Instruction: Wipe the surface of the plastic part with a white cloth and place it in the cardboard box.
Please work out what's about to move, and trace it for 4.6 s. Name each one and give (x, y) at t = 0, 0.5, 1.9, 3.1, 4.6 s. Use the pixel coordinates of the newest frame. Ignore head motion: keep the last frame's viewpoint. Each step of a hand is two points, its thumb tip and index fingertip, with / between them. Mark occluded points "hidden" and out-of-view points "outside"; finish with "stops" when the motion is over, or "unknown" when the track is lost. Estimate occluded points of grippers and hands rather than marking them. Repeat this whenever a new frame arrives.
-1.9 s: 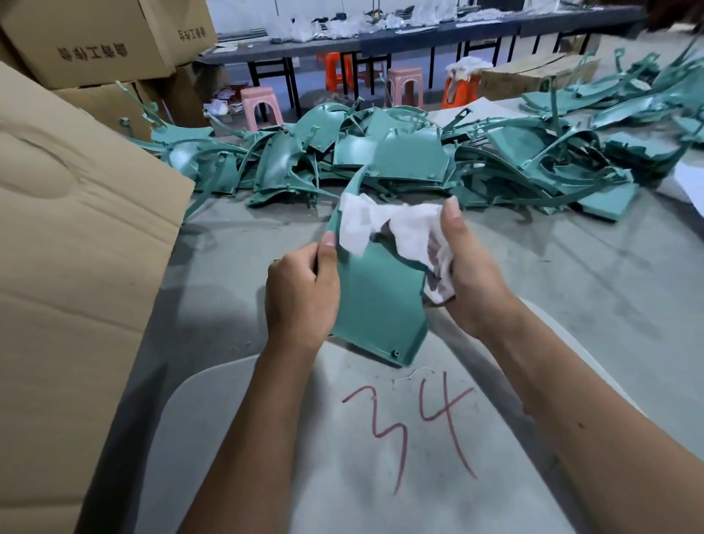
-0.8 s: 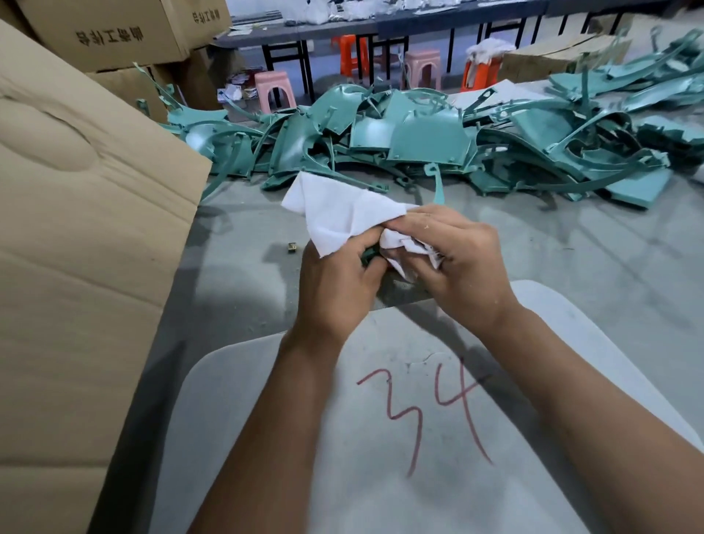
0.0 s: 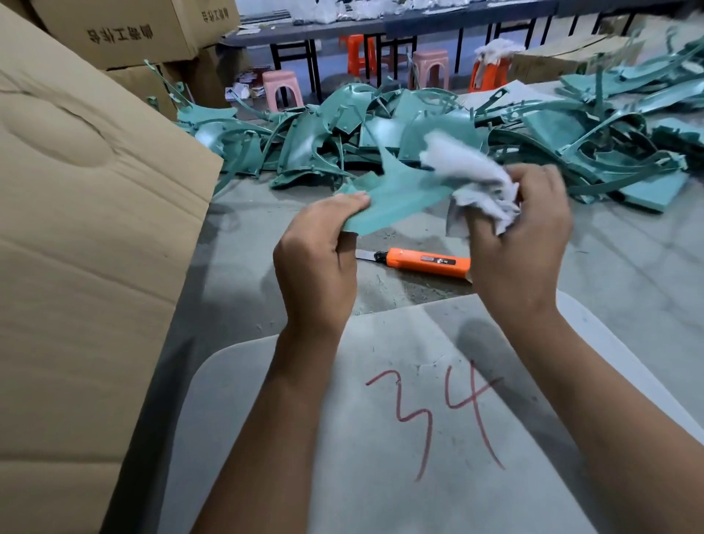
green plastic part with curved arm: (396, 196) (369, 188) (443, 223) (380, 253) (410, 251)
white cloth: (473, 176) (433, 268) (461, 192) (440, 218) (525, 204)
left hand: (341, 228)/(359, 196) (394, 227)/(405, 207) (430, 241)/(435, 215) (324, 209)/(323, 238) (341, 243)/(356, 259)
right hand: (469, 194)/(483, 193) (413, 221)/(396, 215) (516, 180)/(479, 183) (428, 212)/(431, 229) (530, 174)/(508, 179)

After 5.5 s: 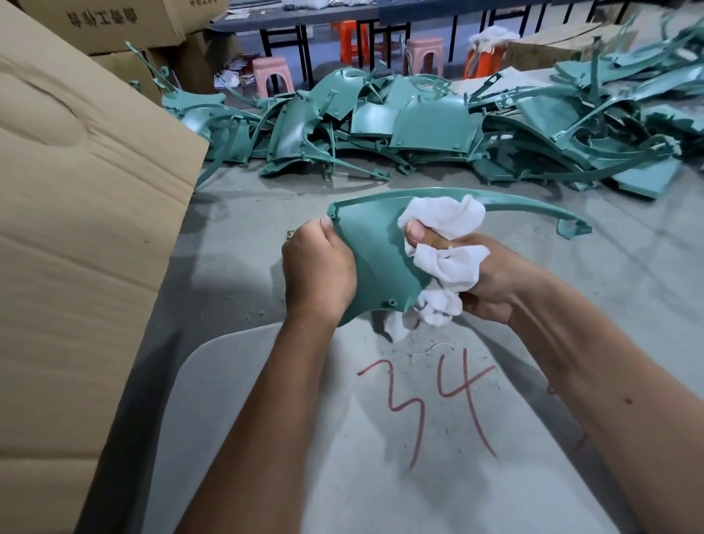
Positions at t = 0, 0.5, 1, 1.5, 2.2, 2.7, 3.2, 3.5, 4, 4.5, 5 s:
green plastic part with curved arm: (380, 248) (357, 216) (332, 200) (370, 255) (353, 213) (368, 207) (375, 211) (337, 227) (365, 235) (337, 194) hidden
white cloth: (443, 255) (463, 214) (379, 242) (444, 212) (464, 204) (450, 207) (452, 219) (411, 237) (470, 208) (428, 213) (428, 213)
left hand: (314, 217)/(330, 245) (297, 229)/(320, 239) (302, 241)/(319, 238) (322, 185)/(309, 234) (262, 180)/(281, 230) (288, 214)/(321, 242) (318, 176)/(393, 207) (347, 226)/(370, 211) (348, 237)/(362, 212) (317, 176)/(312, 159) unknown
right hand: (394, 250)/(412, 247) (400, 212)/(409, 230) (382, 261)/(358, 252) (432, 213)/(422, 248) (416, 204)/(425, 260) (436, 244)/(425, 237) (433, 213)/(423, 219) (385, 245)/(393, 241) (501, 222)/(510, 174) (463, 199)/(452, 155) outside

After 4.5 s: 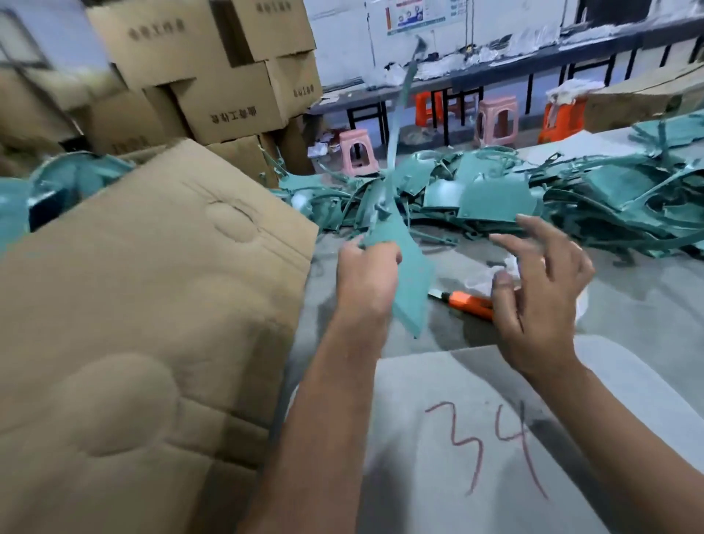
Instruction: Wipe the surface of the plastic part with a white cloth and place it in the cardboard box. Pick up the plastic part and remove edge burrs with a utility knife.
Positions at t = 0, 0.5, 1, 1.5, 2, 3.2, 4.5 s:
green plastic part with curved arm: (405, 270) outside outside outside hidden hidden hidden
green plastic part with curved arm: (368, 204) (368, 204) (368, 204) (368, 204) (368, 204) (354, 258) (404, 276)
orange utility knife: (468, 303) (468, 303) (468, 303) (468, 303) (468, 303) (468, 303) (428, 283)
left hand: (391, 257)/(388, 247) outside outside (68, 158)/(71, 162) (361, 251)/(372, 256) (366, 280)/(355, 260) (404, 285)/(408, 299)
right hand: (504, 273)/(494, 240) (200, 259)/(185, 233) (90, 263)/(74, 224) (156, 236)/(137, 226) (405, 257)/(412, 224) (487, 269)/(511, 264) (431, 290)/(450, 305)

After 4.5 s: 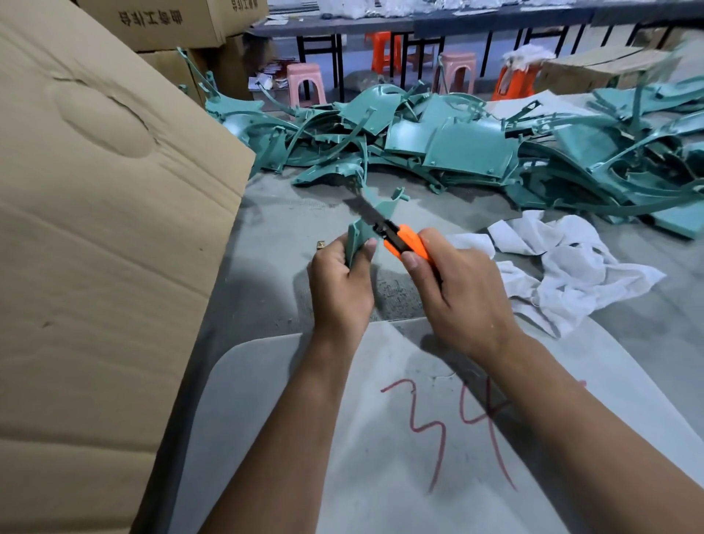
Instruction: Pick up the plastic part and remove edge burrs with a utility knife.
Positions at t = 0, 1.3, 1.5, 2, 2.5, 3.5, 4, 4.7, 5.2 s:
green plastic part with curved arm: (363, 231) (369, 238) (364, 231) (366, 234) (356, 230) (341, 224) (335, 240) (338, 255) (353, 272)
orange utility knife: (401, 239) (420, 236) (449, 224) (423, 239) (448, 227) (435, 231) (446, 227) (448, 233) (428, 267)
left hand: (369, 240)/(372, 257) (369, 250)/(379, 232) (364, 244)/(376, 227) (369, 244)/(377, 229) (360, 241)/(366, 230) (348, 241)/(334, 216) (349, 255)/(346, 232) (329, 268)/(328, 259) (321, 257)/(331, 264)
right hand: (407, 248)/(426, 267) (428, 242)/(432, 270) (456, 230)/(453, 258) (431, 243)/(437, 270) (453, 231)/(455, 259) (443, 236)/(450, 263) (453, 231)/(451, 260) (450, 240)/(451, 266) (434, 269)/(448, 294)

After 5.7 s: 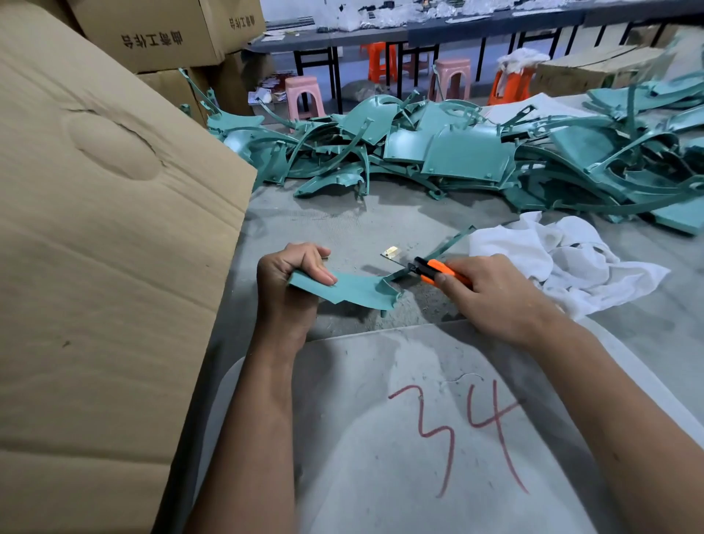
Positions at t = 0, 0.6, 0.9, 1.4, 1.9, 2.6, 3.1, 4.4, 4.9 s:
green plastic part with curved arm: (354, 290) (348, 285) (350, 282) (344, 277) (337, 275) (328, 272) (347, 243) (327, 241) (351, 250)
orange utility knife: (432, 271) (478, 244) (470, 247) (455, 262) (438, 268) (457, 246) (435, 250) (499, 217) (438, 239)
left hand: (325, 274)/(336, 280) (316, 275)/(329, 279) (322, 276)/(329, 280) (315, 278)/(318, 284) (306, 280)/(307, 280) (307, 286)/(296, 265) (325, 243)/(329, 237) (306, 245)/(313, 235) (330, 247)/(334, 239)
right hand: (437, 276)/(450, 298) (485, 248)/(484, 239) (474, 255)/(469, 241) (453, 264)/(445, 254) (445, 271)/(431, 262) (463, 252)/(454, 235) (426, 253)/(434, 267) (496, 212)/(505, 243) (432, 243)/(445, 264)

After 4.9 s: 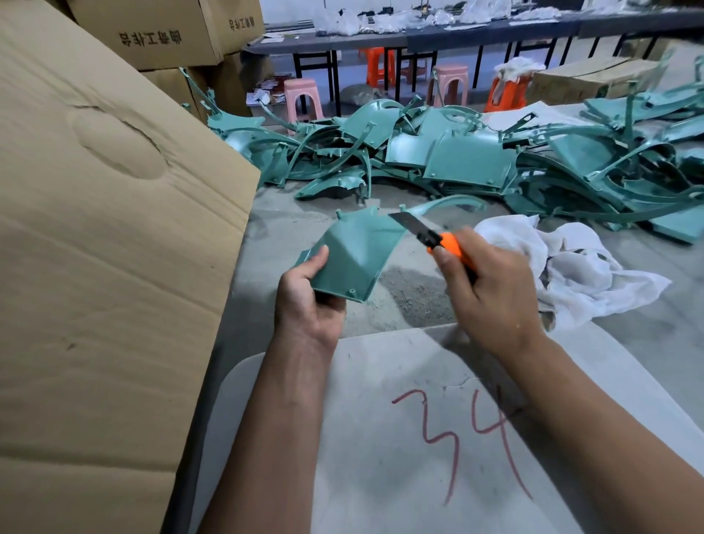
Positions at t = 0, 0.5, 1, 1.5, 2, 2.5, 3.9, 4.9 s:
green plastic part with curved arm: (354, 253) (347, 253) (346, 250) (347, 249) (357, 247) (336, 239) (361, 222) (363, 229)
orange utility knife: (443, 243) (529, 236) (437, 254) (467, 242) (497, 231) (451, 242) (422, 279) (503, 227)
left hand: (333, 250)/(337, 242) (324, 247)/(335, 242) (325, 245)/(313, 236) (320, 239)/(313, 227) (337, 247)/(322, 232) (300, 245)/(312, 226) (337, 241)/(337, 228) (329, 242)/(330, 221)
right hand: (438, 247)/(450, 269) (531, 229)/(535, 259) (430, 256)/(445, 277) (460, 242)/(475, 270) (490, 227)/(501, 259) (450, 248)/(451, 258) (413, 276)/(432, 290) (494, 219)/(510, 264)

